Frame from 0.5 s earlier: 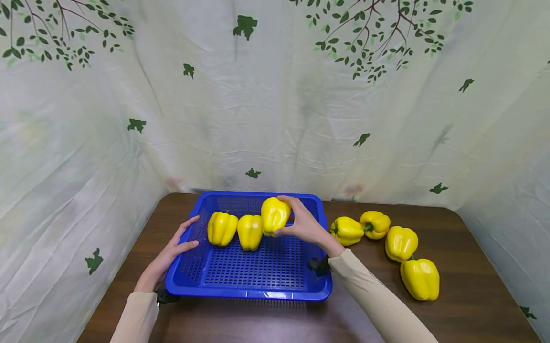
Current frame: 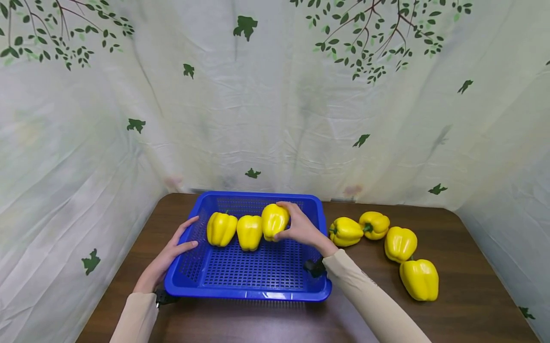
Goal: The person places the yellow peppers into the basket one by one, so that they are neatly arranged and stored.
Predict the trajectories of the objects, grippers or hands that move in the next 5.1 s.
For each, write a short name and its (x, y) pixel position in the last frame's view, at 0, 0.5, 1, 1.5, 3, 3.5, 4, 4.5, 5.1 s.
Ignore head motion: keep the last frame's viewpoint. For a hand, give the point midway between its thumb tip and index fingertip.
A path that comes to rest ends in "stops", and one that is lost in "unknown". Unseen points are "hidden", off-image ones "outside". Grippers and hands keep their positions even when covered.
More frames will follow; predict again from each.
right hand: (267, 220) (268, 225) (271, 227) (271, 223) (309, 206) (332, 212) (340, 221) (342, 229) (341, 234)

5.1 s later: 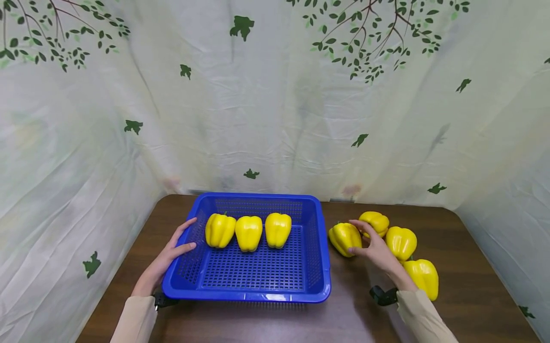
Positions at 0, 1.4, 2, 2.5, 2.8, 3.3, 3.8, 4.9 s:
yellow bell pepper: (345, 239) (347, 230) (340, 222) (309, 222) (291, 226) (264, 236) (244, 243) (214, 262)
right hand: (340, 234) (342, 228) (336, 219) (305, 219) (285, 223) (258, 232) (236, 241) (204, 259)

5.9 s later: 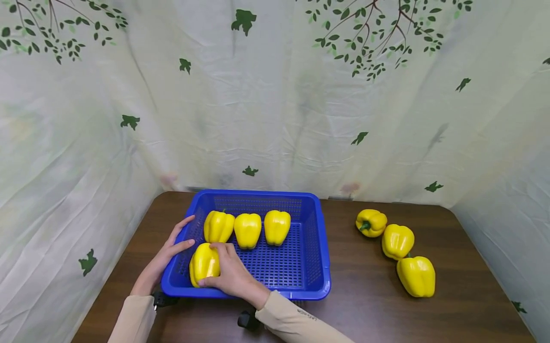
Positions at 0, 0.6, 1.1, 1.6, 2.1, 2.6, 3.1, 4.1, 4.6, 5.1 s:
right hand: (197, 264) (203, 260) (215, 255) (238, 247) (268, 240) (300, 238) (335, 242) (386, 251) (405, 256) (413, 261)

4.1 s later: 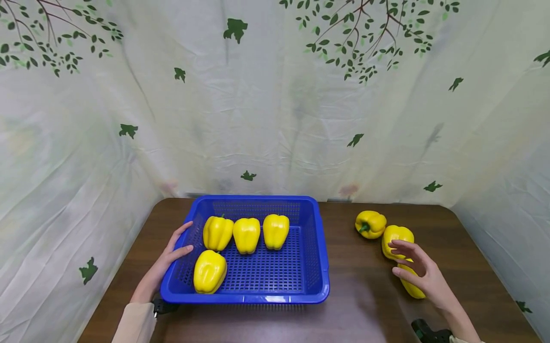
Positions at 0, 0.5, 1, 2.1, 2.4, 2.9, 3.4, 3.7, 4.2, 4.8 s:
yellow bell pepper: (413, 280) (413, 280) (413, 280) (413, 279) (411, 278) (396, 266) (375, 254) (358, 250) (334, 245) (309, 249)
right hand: (385, 253) (404, 258) (413, 262) (404, 273) (402, 272) (392, 260) (373, 249) (357, 246) (333, 239) (305, 244)

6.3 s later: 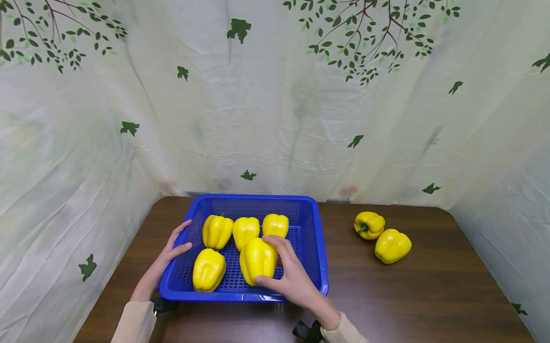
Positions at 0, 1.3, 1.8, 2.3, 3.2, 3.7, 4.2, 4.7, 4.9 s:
yellow bell pepper: (259, 262) (238, 266) (237, 271) stops
right hand: (250, 257) (227, 260) (226, 265) (230, 262) (264, 247) (289, 239) (327, 236) (356, 239) (365, 238)

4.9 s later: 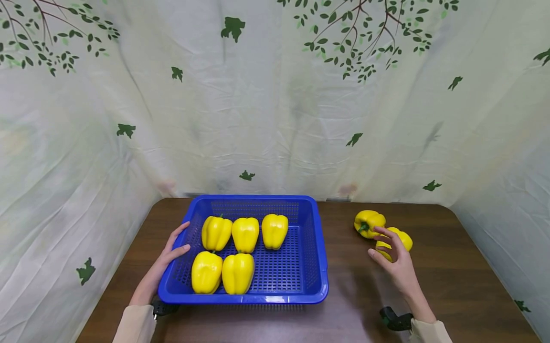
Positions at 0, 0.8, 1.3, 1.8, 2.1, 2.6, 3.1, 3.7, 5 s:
yellow bell pepper: (394, 243) (394, 243) (393, 245) (393, 243) (392, 243) (387, 238) (372, 232) (344, 236) (297, 248)
right hand: (365, 237) (384, 241) (384, 243) (382, 243) (383, 244) (378, 238) (364, 235) (337, 240) (289, 251)

